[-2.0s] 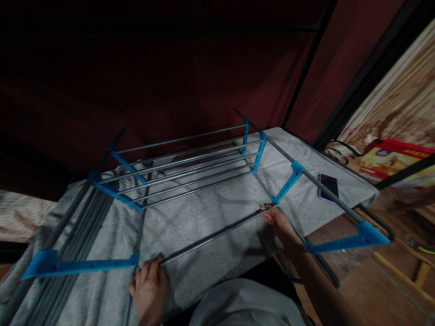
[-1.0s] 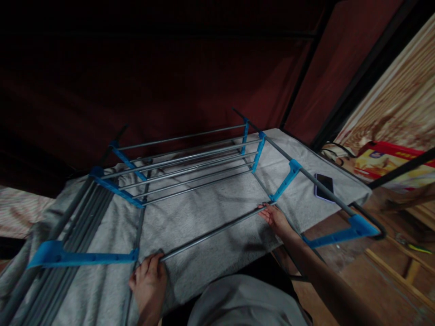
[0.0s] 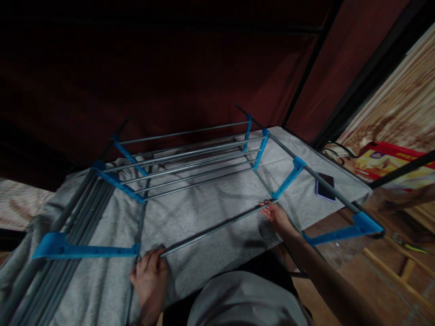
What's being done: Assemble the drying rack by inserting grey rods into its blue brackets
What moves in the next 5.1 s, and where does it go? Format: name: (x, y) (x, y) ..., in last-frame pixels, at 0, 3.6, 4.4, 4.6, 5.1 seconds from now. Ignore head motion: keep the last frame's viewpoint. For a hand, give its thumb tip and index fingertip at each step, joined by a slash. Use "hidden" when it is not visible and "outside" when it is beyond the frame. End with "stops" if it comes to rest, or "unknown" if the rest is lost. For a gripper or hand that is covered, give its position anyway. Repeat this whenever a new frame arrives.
left hand: (157, 257)/(163, 250) (144, 260)/(142, 259) (141, 264)/(137, 263) (139, 263)/(137, 264) (142, 262)/(139, 261)

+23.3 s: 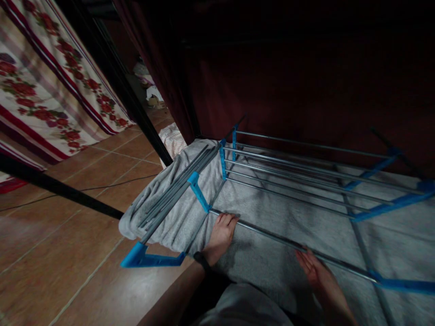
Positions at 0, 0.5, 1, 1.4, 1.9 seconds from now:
left hand: (232, 226)/(240, 221) (207, 217)/(209, 211) (209, 215)/(211, 210) stops

